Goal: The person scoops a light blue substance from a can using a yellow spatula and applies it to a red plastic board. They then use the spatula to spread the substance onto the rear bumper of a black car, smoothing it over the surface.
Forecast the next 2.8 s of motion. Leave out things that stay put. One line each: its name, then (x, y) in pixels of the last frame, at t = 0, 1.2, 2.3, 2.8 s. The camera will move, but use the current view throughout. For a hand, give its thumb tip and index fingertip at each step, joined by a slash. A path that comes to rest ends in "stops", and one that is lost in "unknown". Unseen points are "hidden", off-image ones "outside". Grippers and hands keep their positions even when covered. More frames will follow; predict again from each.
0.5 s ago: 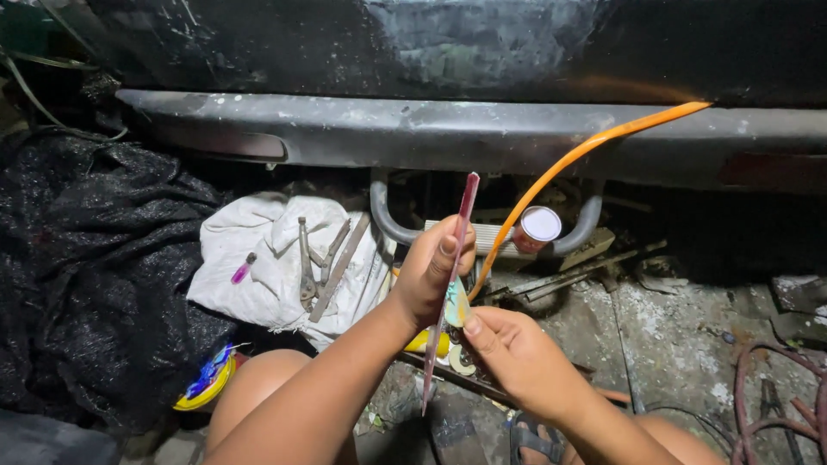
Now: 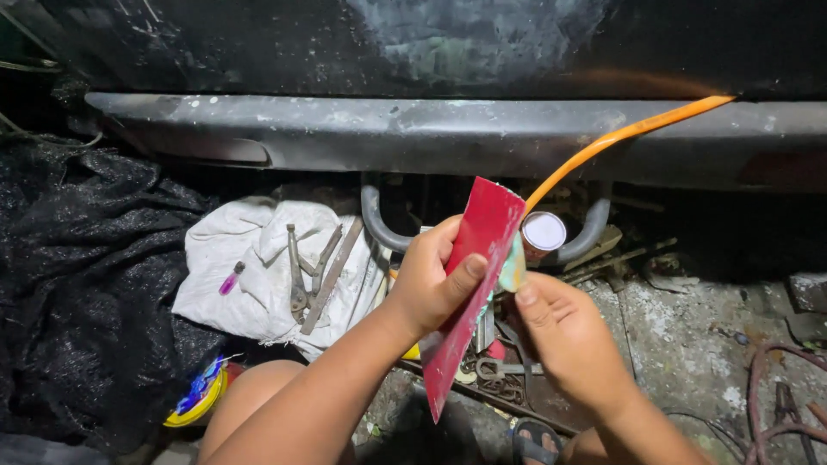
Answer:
red plastic board: (473, 291) (445, 209) (461, 244) (455, 250)
small yellow spatula with light blue filler: (513, 267) (492, 261) (526, 250) (548, 233)
left hand: (485, 258)/(489, 252) (451, 186)/(436, 167) (466, 237)/(454, 207) (432, 213)/(429, 203)
right hand: (515, 289)/(480, 292) (497, 277)/(491, 301) (525, 262)/(503, 281) (559, 262)/(548, 281)

